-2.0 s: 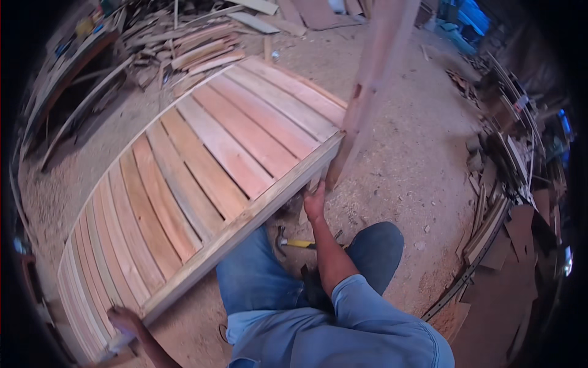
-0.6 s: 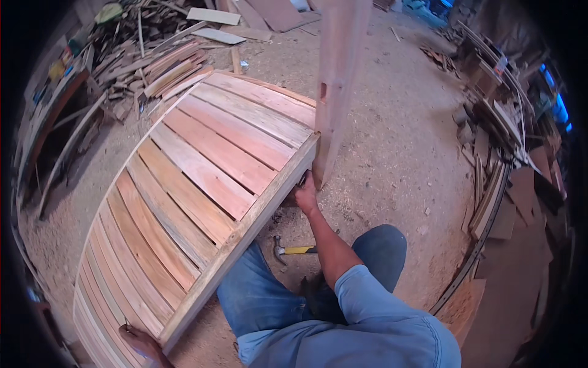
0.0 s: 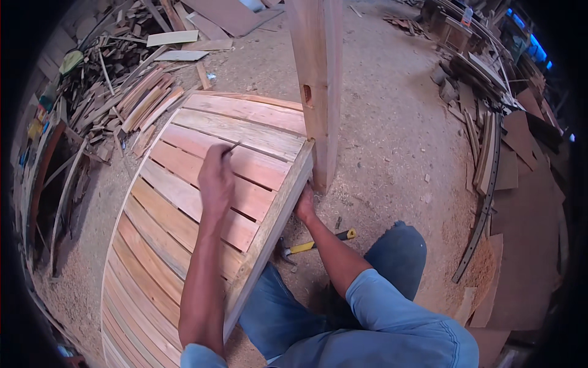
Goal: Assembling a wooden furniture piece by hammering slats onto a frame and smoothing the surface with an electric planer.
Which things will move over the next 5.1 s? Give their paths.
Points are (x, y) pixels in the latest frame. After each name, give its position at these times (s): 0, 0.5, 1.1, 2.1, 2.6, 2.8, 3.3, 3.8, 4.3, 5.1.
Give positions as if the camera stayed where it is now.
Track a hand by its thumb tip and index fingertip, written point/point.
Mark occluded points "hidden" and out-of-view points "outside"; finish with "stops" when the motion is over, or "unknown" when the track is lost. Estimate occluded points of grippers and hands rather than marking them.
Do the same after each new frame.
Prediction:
yellow-handled claw hammer: (311, 246) (311, 246) (311, 246) (359, 234) (301, 170) (325, 151) (335, 144) (331, 161) (450, 83) (425, 98)
metal nail: (233, 147) (235, 147) (255, 142) (282, 147) (279, 147) (280, 145) (288, 156) (287, 154) (294, 147) (289, 153)
left hand: (223, 158)/(224, 153) (233, 146)/(233, 143) (245, 147)/(247, 136) (269, 151)/(271, 147) (268, 150)/(271, 146) (268, 150)/(271, 146) (276, 155)/(279, 152) (276, 151)/(280, 148) (282, 147)/(285, 144) (276, 152)/(279, 150)
right hand: (290, 189)/(295, 177) (292, 185)/(293, 176) (289, 201)/(299, 187) (351, 246)/(362, 230) (310, 173)/(322, 132) (311, 175)/(325, 131) (330, 169)/(366, 117) (329, 186)/(330, 147) (385, 115)/(512, 36) (388, 125)/(504, 40)

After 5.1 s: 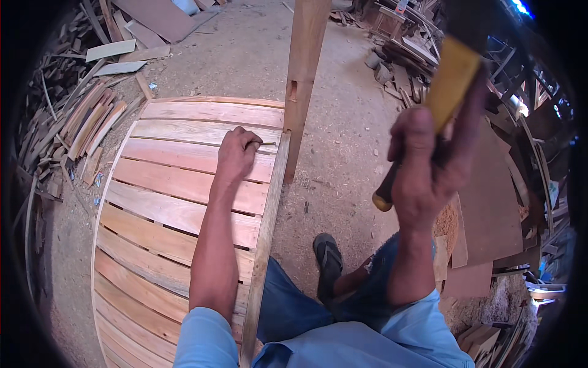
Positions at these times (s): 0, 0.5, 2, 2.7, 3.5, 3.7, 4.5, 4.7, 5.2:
yellow-handled claw hammer: (444, 97) (322, 150) (327, 159) (331, 153) (323, 181) (447, 133) (314, 195) (313, 221) (297, 243)
metal nail: (267, 144) (269, 145) (261, 164) (257, 157) (264, 176) (243, 149) (250, 160) (273, 165) hidden
left hand: (256, 144)/(258, 142) (259, 146)/(261, 146) (250, 166)/(251, 164) (249, 163)/(249, 160) (246, 170)/(248, 168) (235, 159)/(235, 155) (239, 164)/(239, 157) (254, 170)/(254, 162) (281, 227)/(282, 218)
right hand: (423, 108)/(477, 68) (322, 166)/(331, 131) (327, 178)/(341, 139) (334, 174)/(355, 124) (327, 194)/(336, 154) (437, 137)/(457, 101) (315, 210)/(319, 182) (302, 231)/(311, 214) (273, 212)/(284, 190)

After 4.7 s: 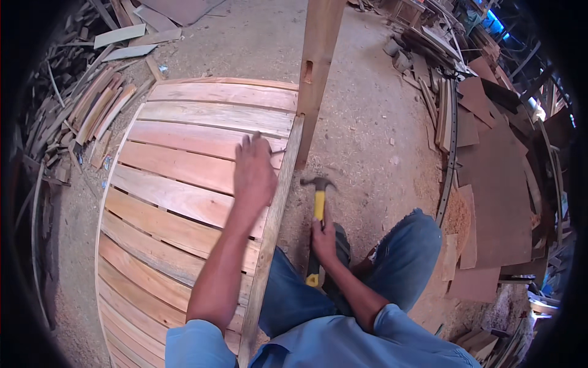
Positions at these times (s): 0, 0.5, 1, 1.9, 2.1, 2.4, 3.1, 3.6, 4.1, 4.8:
yellow-handled claw hammer: (319, 212) (301, 234) (301, 234) (301, 234) (301, 234) (301, 234) (298, 230) (317, 207) (379, 168) (338, 169)
metal nail: (277, 153) hidden hidden (269, 289) (266, 293) (265, 288) (240, 290) (254, 178) (242, 168) (257, 180)
left hand: (257, 158)/(258, 149) (284, 218)/(285, 209) (266, 305)/(264, 299) (261, 304)/(259, 298) (259, 304)/(258, 299) (260, 300)/(257, 294) (238, 301)/(232, 294) (238, 187)/(238, 182) (232, 176)/(231, 171) (243, 181)/(243, 178)
right hand: (307, 221)/(317, 204) (278, 199)/(290, 177) (278, 166)/(272, 167) (260, 228)/(256, 223) (258, 230)/(255, 224) (252, 223)/(249, 215) (291, 236)/(299, 225) (309, 213)/(315, 202) (353, 195)/(385, 146) (336, 184)/(359, 130)

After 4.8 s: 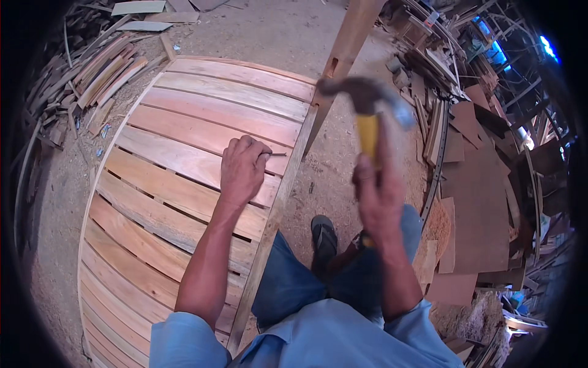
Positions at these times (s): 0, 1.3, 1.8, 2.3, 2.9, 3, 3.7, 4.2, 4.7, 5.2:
yellow-handled claw hammer: (368, 143) (326, 179) (526, 186) (440, 163) (335, 184) (366, 174) (518, 224) (496, 199) (425, 221) (392, 186)
metal nail: (277, 155) (277, 158) (278, 156) (274, 164) (273, 166) (274, 164) (266, 184) (261, 185) (265, 193) (243, 213)
left hand: (265, 153)/(265, 150) (268, 159)/(269, 156) (266, 161)/(266, 159) (260, 165)/(260, 163) (264, 167)/(264, 165) (262, 172)/(263, 169) (251, 188)/(254, 184) (249, 192)/(250, 189) (249, 193)/(251, 190) (230, 216)/(229, 214)
right hand: (363, 156)/(386, 117) (342, 193)/(355, 161) (544, 174)/(546, 150) (418, 170)/(461, 137) (331, 196)/(348, 157) (356, 189)/(382, 148) (493, 245)/(499, 191) (484, 212)/(518, 166) (385, 246)/(376, 220) (377, 196)/(401, 156)

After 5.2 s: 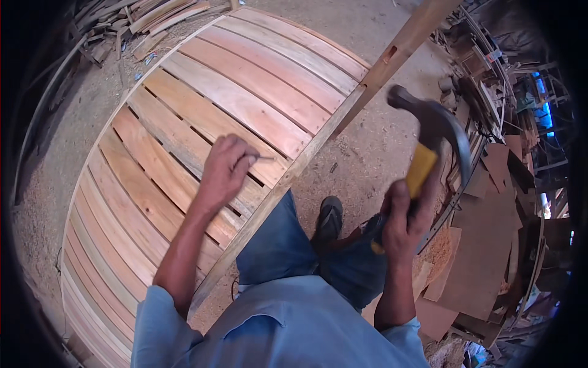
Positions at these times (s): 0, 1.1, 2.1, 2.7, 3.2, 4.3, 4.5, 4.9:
yellow-handled claw hammer: (418, 173) (339, 104) (339, 104) (339, 104) (339, 104) (326, 125) (406, 98) (292, 221)
metal nail: (266, 158) (195, 257) (189, 252) (187, 252) (186, 252) (159, 254) stops
left hand: (252, 158)/(251, 155) (195, 269)/(190, 262) (190, 267)/(184, 260) (190, 267)/(183, 259) (190, 271)/(184, 264) (162, 267)/(155, 263) stops
right hand: (401, 178)/(433, 148) (292, 165)/(297, 148) (280, 174)/(281, 163) (250, 226)/(247, 215) (249, 221)/(243, 213) (322, 138)/(315, 118) (424, 115)/(390, 55) (305, 228)/(284, 207)

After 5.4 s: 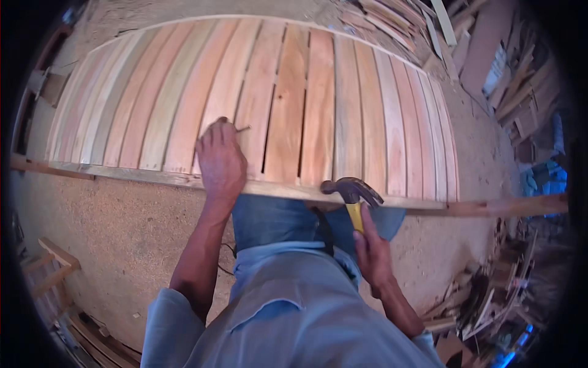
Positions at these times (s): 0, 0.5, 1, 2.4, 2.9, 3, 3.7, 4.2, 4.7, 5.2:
yellow-handled claw hammer: (356, 221) (352, 225) (422, 212) (364, 215) (452, 231) (366, 219) (370, 204) (517, 246) (359, 199) (373, 218)
metal nail: (243, 130) (242, 130) (301, 176) (311, 179) (270, 166) (263, 168) (269, 174) (274, 174) (276, 174) (327, 161)
left hand: (232, 141)/(231, 131) (230, 143)/(230, 132) (282, 179)/(293, 173) (293, 181)/(303, 177) (248, 169)/(255, 162) (246, 171)/(253, 164) (252, 176)/(259, 171) (259, 175)/(266, 170) (257, 174)/(263, 170) (309, 165)/(315, 159)
right hand: (363, 227)/(369, 203) (349, 239)/(354, 217) (410, 232)/(434, 200) (377, 230)/(400, 208) (416, 239)/(440, 210) (368, 233)/(379, 206) (363, 231)/(365, 202) (509, 258)/(534, 202) (353, 218)/(371, 184) (377, 228)/(393, 200)

